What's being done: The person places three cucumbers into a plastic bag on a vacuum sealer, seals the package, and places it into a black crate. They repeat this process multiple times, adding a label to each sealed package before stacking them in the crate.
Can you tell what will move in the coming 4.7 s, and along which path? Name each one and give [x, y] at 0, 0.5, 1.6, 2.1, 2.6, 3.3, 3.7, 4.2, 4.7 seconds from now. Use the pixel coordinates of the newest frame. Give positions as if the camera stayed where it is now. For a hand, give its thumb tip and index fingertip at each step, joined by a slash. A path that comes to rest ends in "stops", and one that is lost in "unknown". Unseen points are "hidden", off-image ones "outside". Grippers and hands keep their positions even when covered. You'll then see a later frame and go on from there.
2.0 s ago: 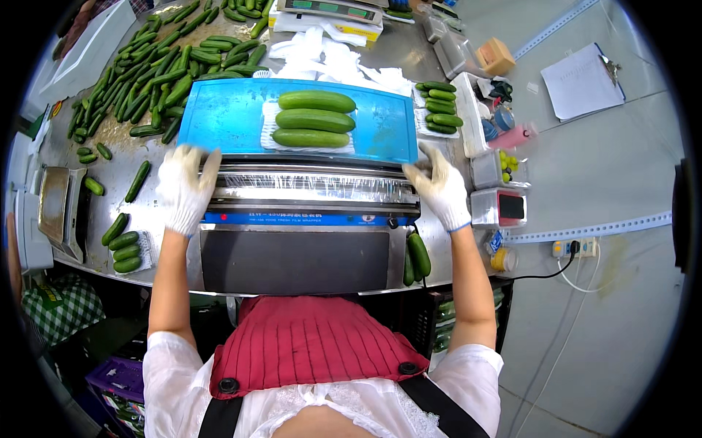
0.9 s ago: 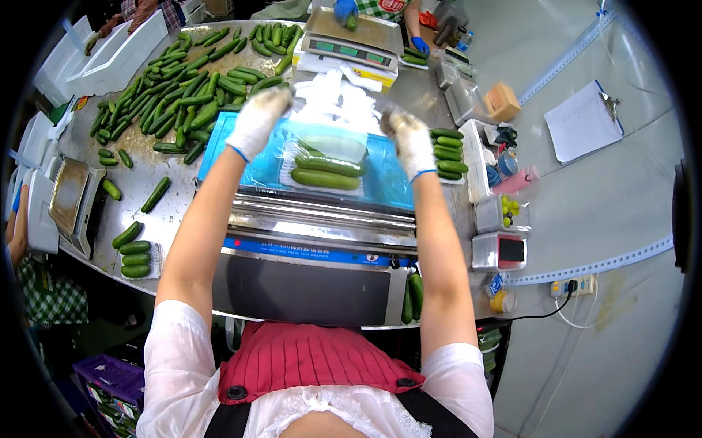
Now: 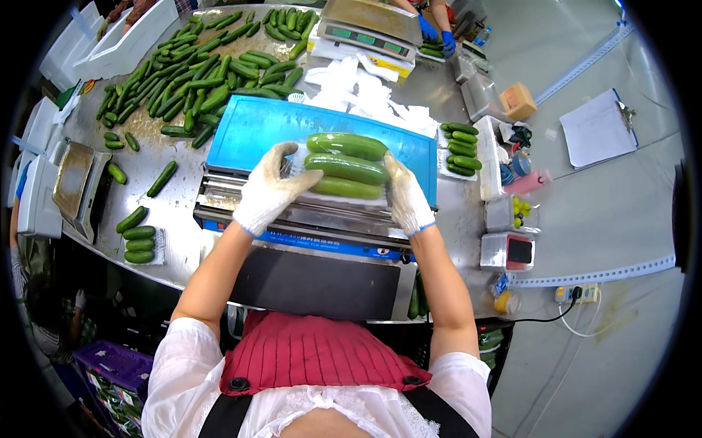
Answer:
tray of cucumbers: [343, 168] [327, 301] [313, 299] [389, 342] [439, 404] [439, 393] stops
clear plastic film: [343, 173] [330, 291] hidden hidden hidden hidden hidden hidden hidden
left hand: [318, 174]/[289, 148] [279, 279]/[291, 278] [269, 246]/[301, 263] [365, 274]/[374, 292] [375, 321]/[380, 326] [385, 325]/[390, 328] [376, 333]/[379, 332] [361, 342]/[363, 338] [291, 331]/[291, 324]
right hand: [388, 154]/[380, 157] [366, 292]/[362, 280] [352, 304]/[368, 280] [370, 366]/[407, 318] [439, 401]/[451, 413] [444, 386]/[460, 396] [458, 385]/[470, 388] [481, 359]/[492, 363] [477, 352]/[492, 349]

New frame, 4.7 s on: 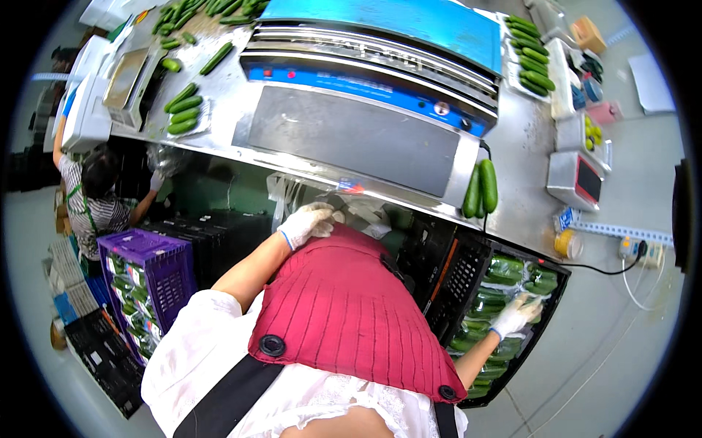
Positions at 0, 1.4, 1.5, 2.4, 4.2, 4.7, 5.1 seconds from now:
strip of labels: [349, 203] [409, 307] [413, 310] [428, 302] [440, 316] [434, 314] [432, 321]
blue, red and white label: hidden [431, 311] [450, 321] [510, 267] stops
left hand: [329, 212]/[331, 208] [420, 311]/[425, 302] [418, 314]/[425, 301] [408, 310]/[428, 305] [440, 323]/[442, 313] [441, 308]/[454, 300] [432, 323]/[439, 314]
right hand: [527, 293]/[542, 296] [443, 302]/[442, 296] [461, 311]/[463, 306] [500, 272]/[515, 267] [486, 307]/[487, 308] [464, 332]/[467, 327] [475, 335]/[474, 338]

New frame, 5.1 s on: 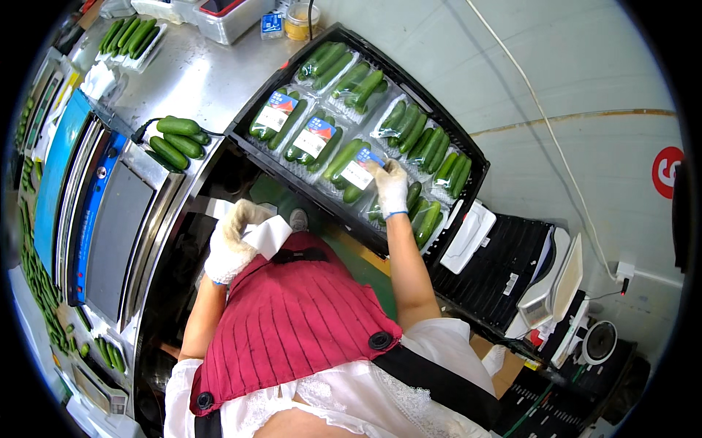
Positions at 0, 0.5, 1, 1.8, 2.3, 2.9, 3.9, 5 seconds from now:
strip of labels: [267, 234] [268, 222] [265, 226] [341, 211] [328, 202] [300, 201] [306, 207] [327, 205]
blue, red and white label: hidden hidden [268, 215] [401, 200] [403, 198] [411, 196] stops
blue, red and white label: hidden hidden hidden hidden hidden [315, 193] [426, 213] [425, 217]
left hand: [268, 236]/[263, 224] [261, 244]/[263, 227] [256, 206]/[257, 182] [343, 215]/[351, 196] [330, 200]/[322, 196] [319, 204]/[317, 173] [305, 218]/[306, 204] [314, 194]/[316, 185]
right hand: [367, 162]/[374, 163] [356, 168]/[365, 160] [274, 219]/[273, 209] [399, 194]/[410, 191] [409, 190]/[419, 186] [319, 201]/[321, 193] [410, 222]/[423, 211] [472, 160]/[468, 160]

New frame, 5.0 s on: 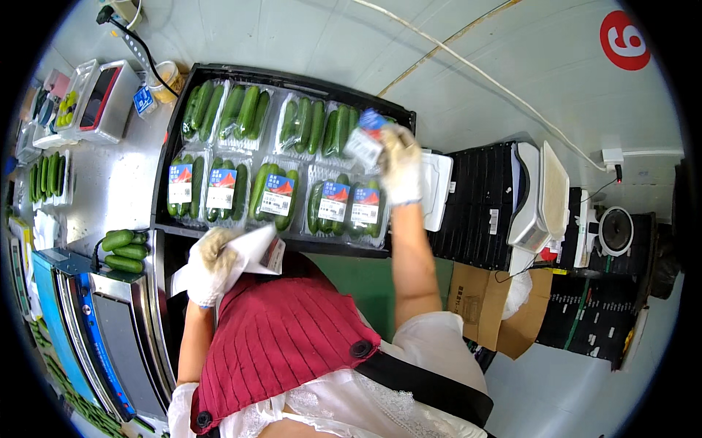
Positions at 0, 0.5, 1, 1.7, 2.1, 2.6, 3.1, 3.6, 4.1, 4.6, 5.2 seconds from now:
strip of labels: [257, 251] [240, 251] [230, 240] [263, 254] [237, 254] [222, 248] [229, 251] [221, 265] [209, 255] [212, 254] [197, 271]
blue, red and white label: [367, 138] [381, 136] stops
blue, red and white label: hidden hidden hidden hidden hidden hidden [236, 194] [303, 117] stops
blue, red and white label: hidden hidden hidden hidden hidden hidden hidden hidden hidden [204, 245] [250, 105]
left hand: [239, 248]/[238, 238] [244, 261]/[244, 235] [240, 227]/[233, 214] [232, 252]/[231, 242] [239, 263]/[239, 239] [230, 237]/[223, 237] [222, 242]/[222, 229] [224, 260]/[228, 245] [220, 245]/[215, 245] [211, 247]/[207, 233] [202, 281]/[207, 257]
right hand: [382, 128]/[380, 128] [387, 130]/[398, 118] [266, 226]/[255, 189] [345, 114]/[348, 114] [350, 121]/[370, 100] [258, 222]/[244, 190] [251, 178]/[251, 172] [308, 112]/[319, 102] [249, 205]/[237, 184] [218, 227]/[215, 218] [252, 100]/[270, 82]

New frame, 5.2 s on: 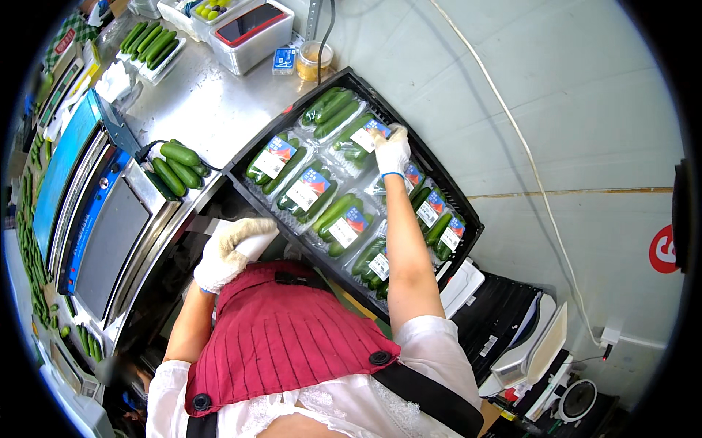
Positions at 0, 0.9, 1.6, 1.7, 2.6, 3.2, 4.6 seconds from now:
strip of labels: [256, 244] [260, 233] [235, 237] [234, 237] [239, 247] [264, 257] [174, 277]
blue, red and white label: hidden [260, 222] [332, 102] stops
left hand: [260, 257]/[268, 237] [266, 217]/[263, 197] [236, 243]/[235, 220] [233, 256]/[237, 229] [238, 232]/[239, 228] [261, 250]/[268, 240] [157, 272]/[166, 272]
right hand: [373, 132]/[395, 128] [273, 219]/[271, 209] [337, 99]/[348, 100] [339, 100]/[360, 92] [246, 247]/[247, 234] [285, 241]/[284, 235] [173, 270]/[163, 261]

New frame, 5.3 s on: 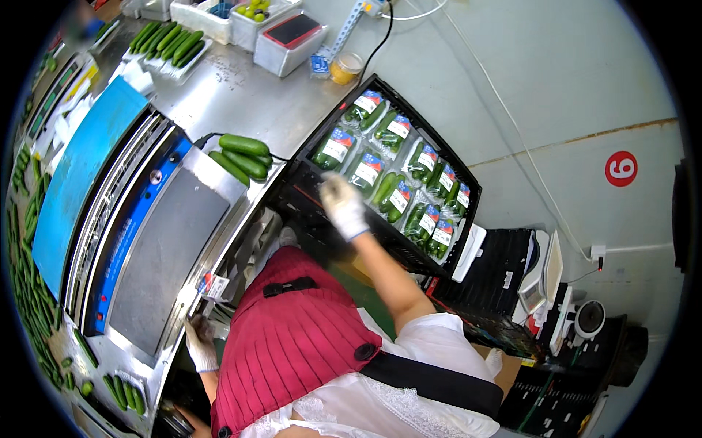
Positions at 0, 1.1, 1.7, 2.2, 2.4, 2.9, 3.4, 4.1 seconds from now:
tray of cucumbers: [392, 132] [401, 137] [261, 103] [268, 95] stops
blue, red and white label: [399, 127] [405, 132] [262, 97] [268, 87] stops
blue, red and white label: [369, 101] [369, 101] [369, 101] [364, 103] [363, 108] [369, 118] [359, 112] [362, 114]
left hand: [182, 322]/[198, 317] [241, 237]/[238, 234] [241, 239]/[237, 235] [241, 240]/[236, 237] [244, 236]/[239, 233] [243, 233]/[239, 230] [250, 228]/[245, 225] [249, 234]/[247, 228]
right hand: [325, 187]/[326, 176] [400, 136]/[419, 142] [265, 111]/[277, 89] [364, 100]/[389, 100] [362, 105]/[386, 109] [374, 112]/[385, 115] [368, 106]/[385, 112] [416, 153]/[428, 148]

